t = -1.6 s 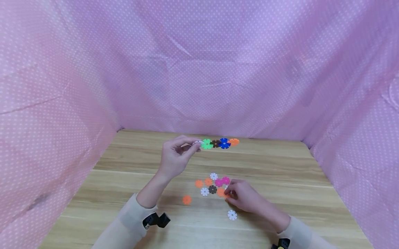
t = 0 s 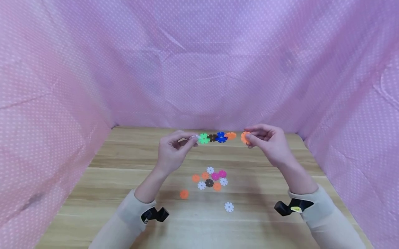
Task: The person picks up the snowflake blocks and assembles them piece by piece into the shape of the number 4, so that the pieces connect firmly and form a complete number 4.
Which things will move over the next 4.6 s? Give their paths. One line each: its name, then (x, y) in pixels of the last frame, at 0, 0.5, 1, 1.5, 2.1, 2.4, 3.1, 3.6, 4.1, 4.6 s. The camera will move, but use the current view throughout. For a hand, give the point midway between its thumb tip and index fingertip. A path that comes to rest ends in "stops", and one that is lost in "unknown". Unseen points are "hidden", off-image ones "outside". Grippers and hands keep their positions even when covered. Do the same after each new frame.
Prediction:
orange snowflake block: (246, 138) (242, 139) (240, 140) (240, 141) (236, 132) (231, 130) (233, 128) (232, 129) stops
left hand: (194, 139) (198, 141) (199, 143) (198, 144) (192, 137) (186, 136) stops
right hand: (245, 135) (242, 136) (239, 139) (238, 139) (241, 139) (237, 159) (224, 199) (222, 208) (222, 209) (222, 206)

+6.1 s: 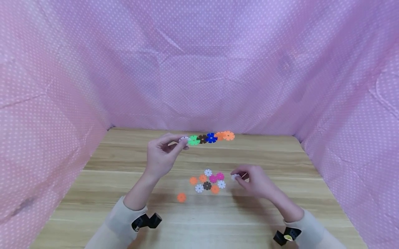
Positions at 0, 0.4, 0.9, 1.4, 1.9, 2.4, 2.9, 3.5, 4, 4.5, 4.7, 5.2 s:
multicolored snowflake block assembly: (207, 138) (208, 139) (209, 139) (211, 140) (211, 140) (212, 140) (213, 141) (213, 142) (212, 142) (214, 140) (217, 140) (222, 143)
orange snowflake block: (229, 136) (229, 135) (231, 136) (232, 137) (233, 138) (234, 138) (235, 139) (234, 140) (233, 141) (233, 141) (236, 139) (239, 133)
white snowflake block: (235, 177) (238, 165) (247, 150) (248, 139) (246, 138) (244, 138) (245, 138) (245, 139) (243, 139) (243, 138) (246, 136) (247, 128)
left hand: (184, 141) (185, 141) (185, 141) (187, 142) (189, 142) (189, 142) (190, 142) (190, 143) (189, 143) (189, 141) (192, 142) (200, 152)
right hand: (233, 179) (235, 167) (246, 149) (249, 139) (247, 137) (246, 137) (246, 138) (246, 141) (245, 141) (244, 140) (246, 137) (248, 126)

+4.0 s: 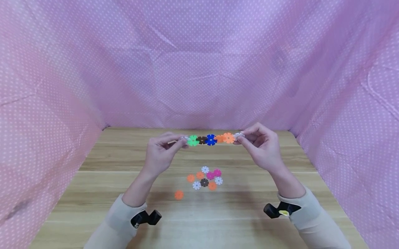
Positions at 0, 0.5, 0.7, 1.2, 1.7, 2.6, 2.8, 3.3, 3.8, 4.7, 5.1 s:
multicolored snowflake block assembly: (208, 140) (210, 138) (212, 138) (217, 140) (215, 138) (201, 122) (198, 120) (196, 119) stops
orange snowflake block: (229, 138) (229, 138) (232, 136) (234, 130) (228, 126) (211, 107) (208, 103) (206, 102) stops
white snowflake block: (239, 136) (239, 135) (241, 133) (242, 124) (235, 119) (216, 98) (213, 94) (211, 92) stops
left hand: (184, 141) (185, 139) (187, 140) (196, 150) (198, 150) (186, 139) (183, 138) (181, 137) stops
right hand: (241, 138) (240, 137) (242, 133) (243, 123) (236, 119) (232, 139) (229, 145) (223, 160) (219, 167) (215, 173) (219, 175)

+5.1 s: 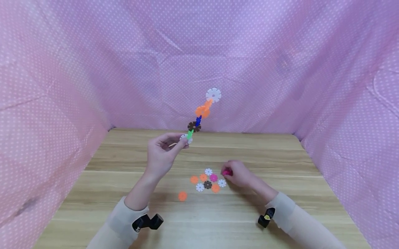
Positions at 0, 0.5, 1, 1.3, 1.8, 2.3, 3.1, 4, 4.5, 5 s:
multicolored snowflake block assembly: (198, 121) (199, 121) (200, 121) (201, 120) (202, 120) (207, 121) (216, 125) (221, 133) (223, 135) (224, 129)
orange snowflake block: (208, 104) (209, 104) (211, 104) (212, 104) (214, 104) (219, 106) (230, 110) (237, 120) (240, 126) (239, 119)
white snowflake block: (213, 95) (214, 95) (216, 95) (216, 95) (219, 95) (226, 98) (236, 102) (245, 114) (249, 121) (248, 112)
pink snowflake block: (227, 172) (232, 164) (238, 150) (238, 145) (238, 140) (230, 137) (210, 141) (209, 147) (210, 149) (209, 144)
left hand: (184, 139) (185, 139) (186, 138) (186, 138) (187, 137) (190, 137) (197, 140) (200, 145) (201, 146) (201, 143)
right hand: (222, 177) (228, 167) (235, 151) (237, 146) (237, 141) (228, 139) (213, 143) (211, 147) (210, 150) (212, 144)

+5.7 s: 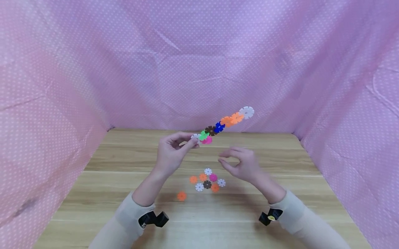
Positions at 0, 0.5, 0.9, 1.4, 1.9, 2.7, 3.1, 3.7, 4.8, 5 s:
white snowflake block: (221, 183) (221, 183) (222, 184) (221, 185) (222, 183) (226, 173) (232, 163) (236, 154) (231, 140) (228, 140)
right hand: (218, 160) (216, 183) (216, 187) (218, 187) (219, 187) (224, 175) (229, 166) (233, 155) (230, 140) (227, 140)

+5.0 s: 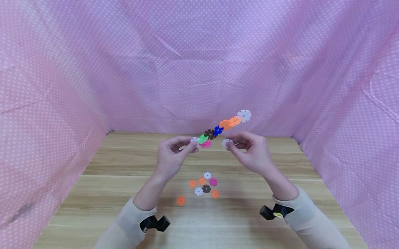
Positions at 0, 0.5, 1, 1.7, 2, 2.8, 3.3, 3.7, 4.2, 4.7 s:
multicolored snowflake block assembly: (218, 131) (219, 131) (220, 132) (221, 134) (222, 136) (218, 133) (216, 131) (212, 128) (210, 127) hidden
orange snowflake block: (235, 121) (236, 121) (237, 122) (238, 125) (240, 129) (233, 121) (231, 118) (226, 115) (224, 113) hidden
white snowflake block: (244, 116) (245, 116) (246, 117) (248, 120) (250, 124) (241, 115) (239, 111) (234, 108) (231, 106) hidden
white snowflake block: (227, 144) (221, 145) (218, 146) (218, 146) (219, 147) (217, 144) (216, 143) (212, 141) (210, 140) hidden
right hand: (226, 143) (220, 145) (217, 146) (217, 147) (217, 149) (216, 147) (216, 146) (214, 154) (204, 184) (201, 195)

